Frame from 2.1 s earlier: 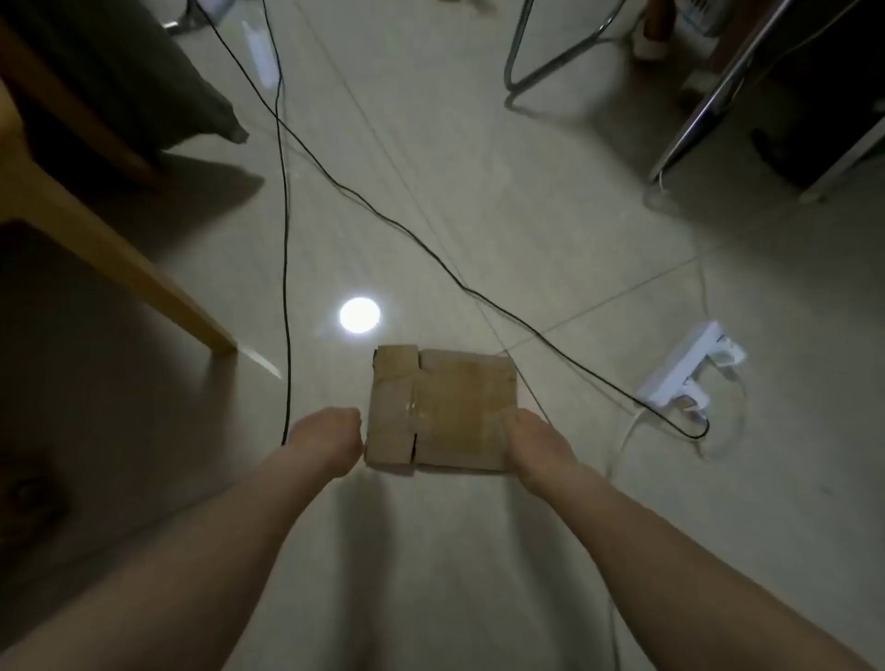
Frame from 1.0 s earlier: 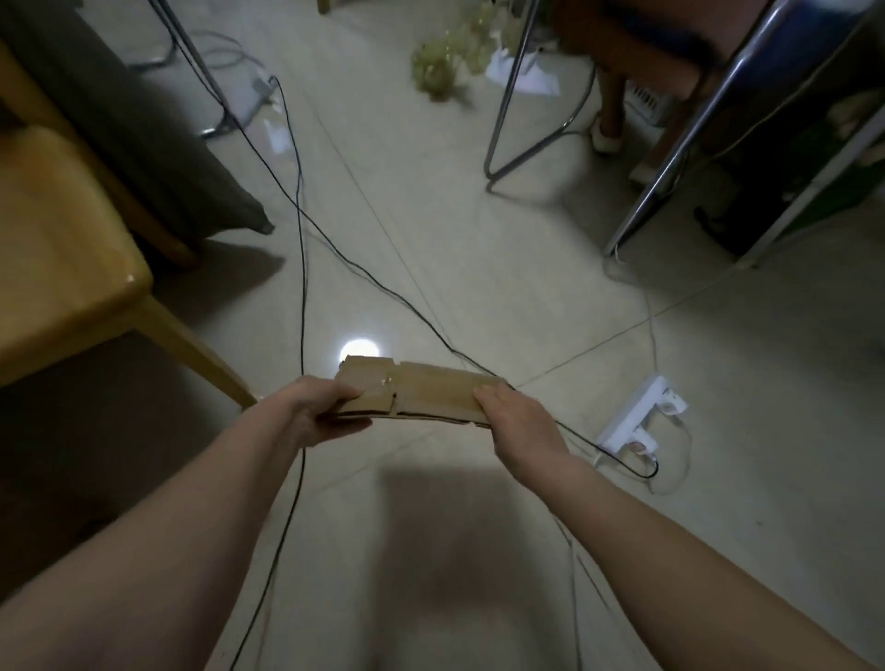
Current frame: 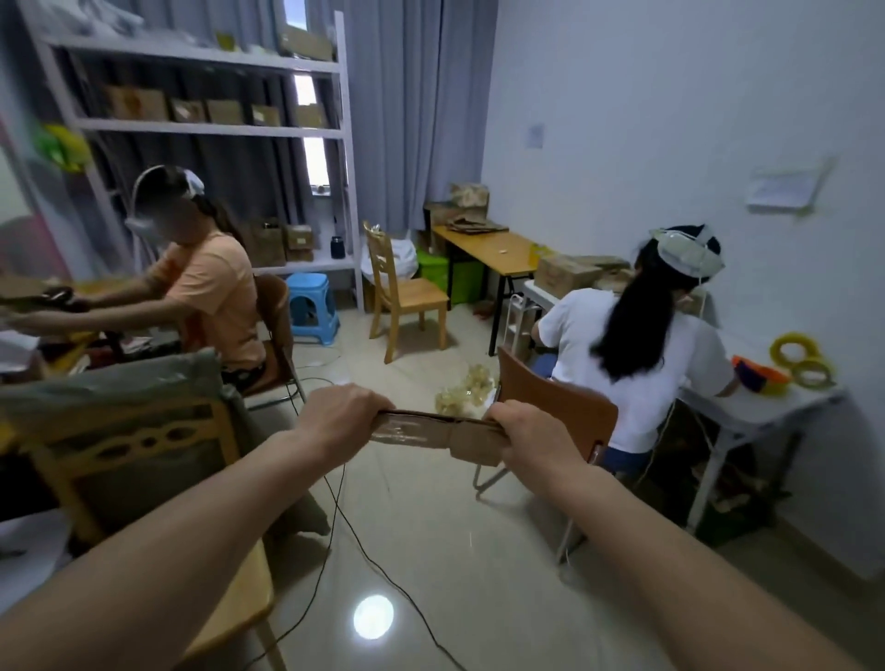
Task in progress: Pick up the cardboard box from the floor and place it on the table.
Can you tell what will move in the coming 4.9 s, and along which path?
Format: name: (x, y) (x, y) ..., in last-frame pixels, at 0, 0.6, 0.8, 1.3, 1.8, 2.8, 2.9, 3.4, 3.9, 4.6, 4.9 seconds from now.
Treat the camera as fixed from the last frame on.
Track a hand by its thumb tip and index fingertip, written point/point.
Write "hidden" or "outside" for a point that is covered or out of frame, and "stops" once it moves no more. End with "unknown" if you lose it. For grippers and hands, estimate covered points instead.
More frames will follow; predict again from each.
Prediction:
small brown cardboard box: (437, 433) (409, 324) (408, 302) (435, 276) (443, 260) (430, 222) (430, 218) (443, 206) (458, 198) (481, 194) (495, 195)
left hand: (386, 413)/(396, 415) (366, 319)/(373, 320) (373, 304)/(377, 305) (424, 267)/(412, 240) (427, 249)/(431, 250) (416, 219)/(424, 205) (419, 213)/(427, 205) (435, 208)/(435, 206) (451, 200)/(452, 197) (476, 193)/(476, 196) (491, 193)/(491, 193)
right hand: (504, 439)/(486, 428) (442, 316)/(437, 313) (439, 303)/(437, 299) (458, 267)/(454, 268) (454, 248)/(454, 248) (436, 219)/(438, 221) (436, 214)/(438, 215) (454, 203)/(459, 197) (471, 196)/(475, 193) (498, 192)/(497, 192) (512, 197)/(520, 193)

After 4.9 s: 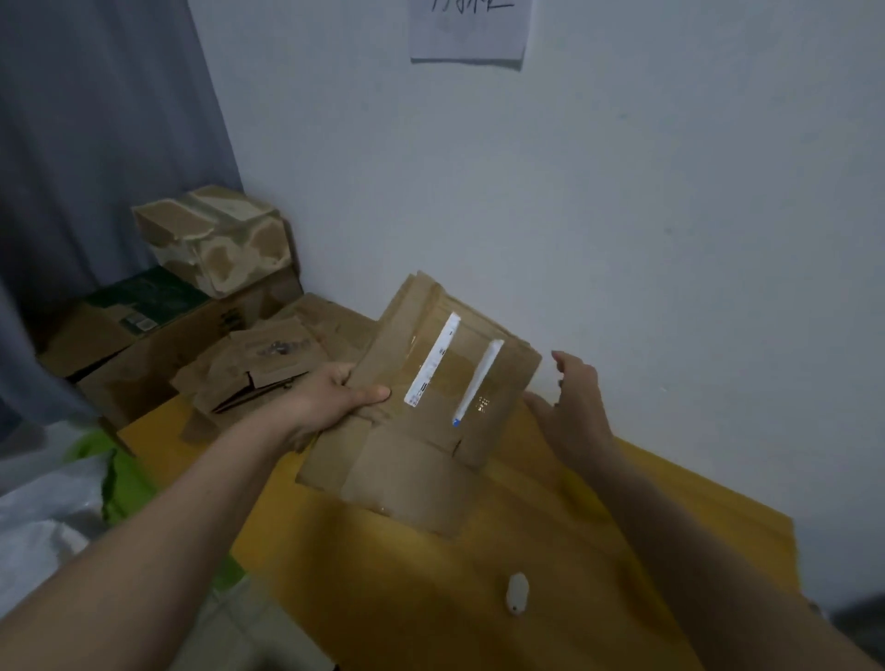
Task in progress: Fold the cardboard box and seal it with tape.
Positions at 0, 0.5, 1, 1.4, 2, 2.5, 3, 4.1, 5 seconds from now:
small brown cardboard box: (420, 404) (414, 326) (446, 376) (442, 428) (377, 506) (393, 497) (398, 480) (406, 501) (398, 495)
left hand: (389, 392)/(392, 390) (404, 316)/(420, 314) (441, 355)/(453, 372) (435, 400)/(455, 418) (382, 488)/(382, 508) (380, 478)/(403, 470) (369, 449)/(392, 418) (365, 502)/(369, 499) (393, 481)/(392, 478)
right hand: (524, 395)/(550, 353) (402, 331)/(435, 316) (432, 370)/(459, 366) (443, 400)/(455, 402) (396, 456)/(400, 469) (423, 451)/(438, 458) (432, 455)/(456, 441) (473, 481)/(486, 462) (411, 489)/(422, 518)

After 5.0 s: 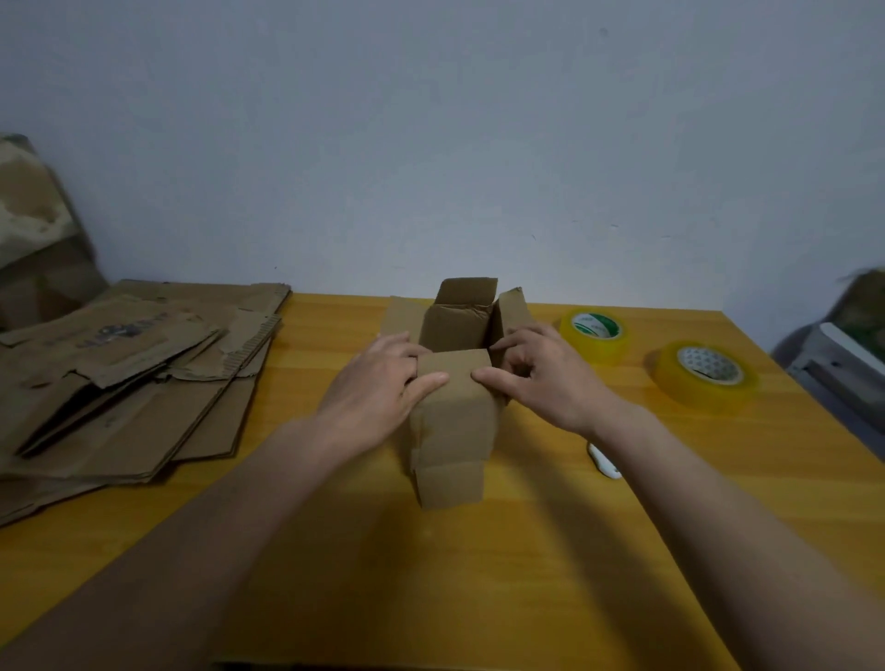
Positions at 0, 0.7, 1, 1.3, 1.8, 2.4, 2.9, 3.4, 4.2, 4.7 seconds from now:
small brown cardboard box: (456, 392) (462, 410) (460, 413) (465, 411) (471, 431) (470, 439) (464, 452) (463, 455) (471, 453) (505, 446)
left hand: (443, 374)/(425, 389) (449, 393)/(416, 335) (447, 393)/(385, 329) (476, 400)/(403, 309) (441, 388)/(426, 334) (493, 441)/(456, 368) (448, 512)/(450, 392) (495, 478)/(459, 382) (546, 462)/(522, 382) (596, 442)/(556, 377)
right hand: (476, 370)/(510, 394) (458, 372)/(480, 283) (436, 388)/(464, 344) (441, 387)/(467, 342) (452, 405)/(474, 349) (487, 365)/(494, 333) (479, 419)/(466, 388) (499, 402)/(497, 379) (524, 392)/(514, 386) (632, 396)/(633, 377)

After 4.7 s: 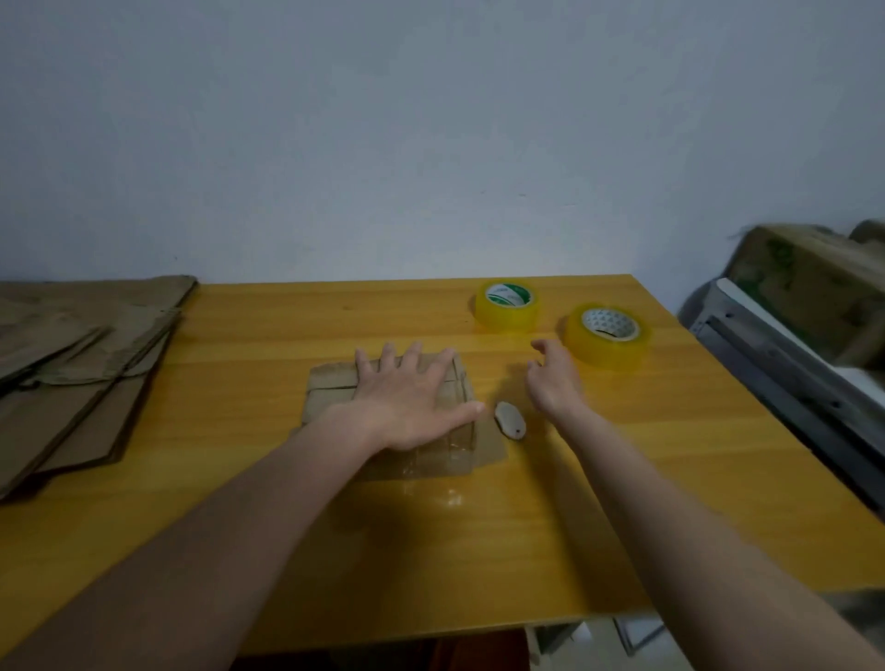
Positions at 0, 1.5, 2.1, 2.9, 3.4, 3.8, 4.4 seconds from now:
small brown cardboard box: (394, 418) (400, 414) (392, 423) (370, 423) stops
yellow tape roll with green core: (506, 304) (474, 280) (419, 326) (427, 315) (432, 312) (431, 311) (414, 315)
left hand: (482, 405)/(452, 346) (444, 376)/(427, 336) (429, 394)/(390, 319) (390, 343)/(387, 342) (382, 339)/(386, 349) (384, 340)/(381, 343) (363, 357)/(348, 345)
right hand: (531, 358)/(534, 341) (507, 262)/(461, 273) (419, 306)/(407, 311) (408, 367)/(404, 312) (401, 366)/(414, 308) (400, 364)/(420, 304) (393, 368)/(393, 352)

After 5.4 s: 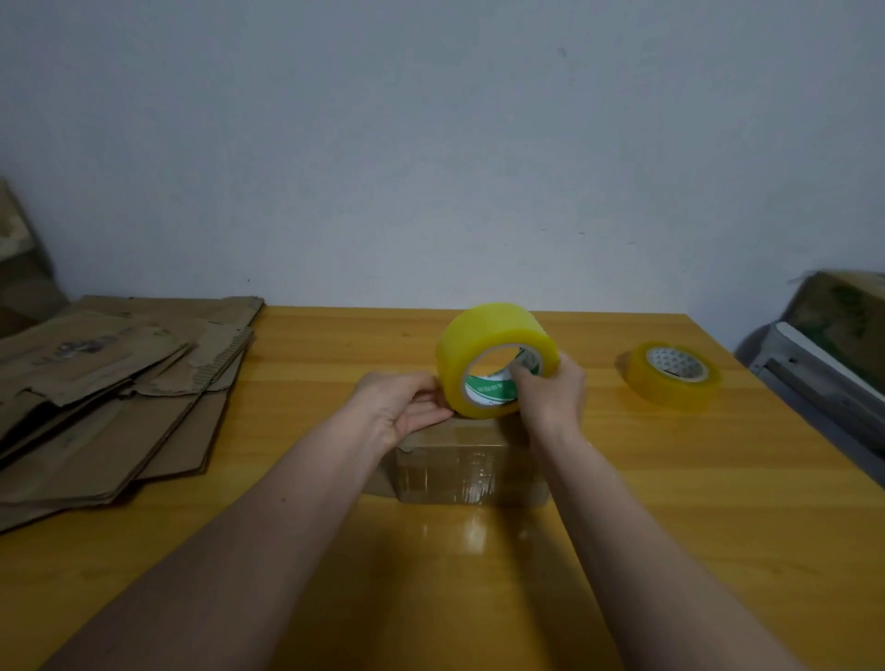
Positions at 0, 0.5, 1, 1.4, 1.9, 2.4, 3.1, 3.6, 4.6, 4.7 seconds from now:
small brown cardboard box: (467, 454) (467, 454) (467, 454) (467, 454) (467, 454) (467, 454) (467, 455) (481, 459) (504, 443) (506, 443)
yellow tape roll with green core: (496, 360) (494, 361) (480, 361) (497, 361) (495, 361) (477, 364) (474, 365) (470, 367) (597, 360) (594, 359)
left hand: (445, 390)/(442, 389) (439, 394)/(441, 386) (403, 391)/(388, 380) (384, 392)/(380, 387) (388, 394)/(386, 395) (381, 412)/(381, 412) (432, 456)/(419, 378) (448, 449)/(430, 401) (494, 469)/(457, 379) (498, 474)/(466, 379)
right hand: (516, 365)/(517, 358) (508, 364)/(523, 336) (490, 363)/(515, 332) (513, 350)/(531, 335) (506, 346)/(512, 347) (486, 357)/(491, 361) (484, 362)/(491, 359) (483, 361)/(488, 362) (621, 352)/(610, 332) (610, 357)/(613, 340)

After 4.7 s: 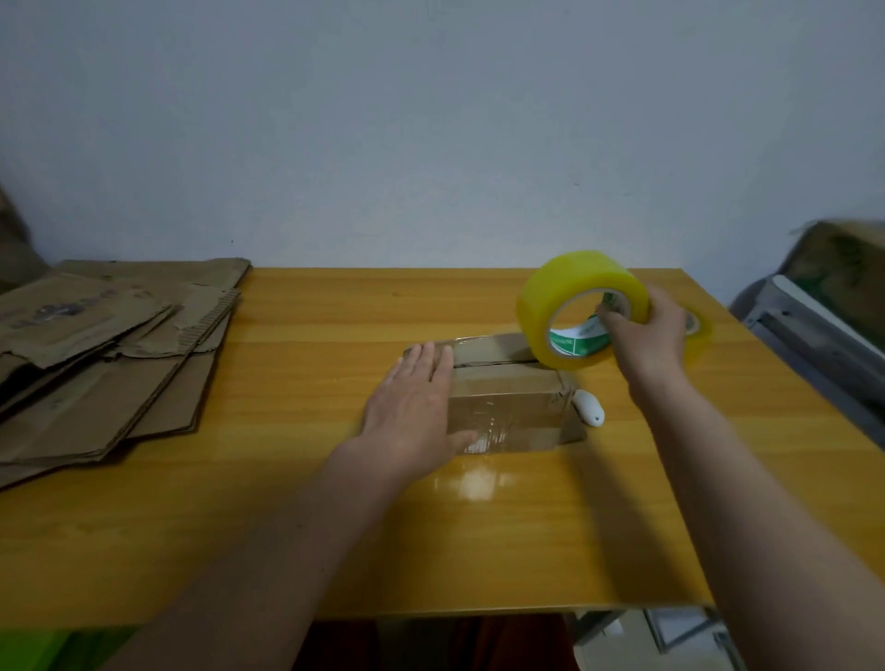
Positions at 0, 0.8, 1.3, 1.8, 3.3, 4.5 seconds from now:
small brown cardboard box: (491, 394) (486, 391) (409, 360) (427, 345) (429, 343) (436, 335)
yellow tape roll with green core: (582, 310) (619, 350) (507, 402) (459, 452) stops
small white oval cutter: (589, 407) (589, 407) (589, 407) (589, 407) (479, 347) (456, 364)
left hand: (484, 425)/(452, 333) (515, 439)/(500, 336) (459, 387)/(468, 320) (410, 363)/(446, 316) (460, 389)/(448, 316) (453, 385)/(432, 374)
right hand: (599, 307)/(602, 290) (649, 343)/(645, 323) (512, 420)/(517, 388) (442, 408)/(453, 432) (471, 356)/(459, 338) (466, 366)/(458, 356)

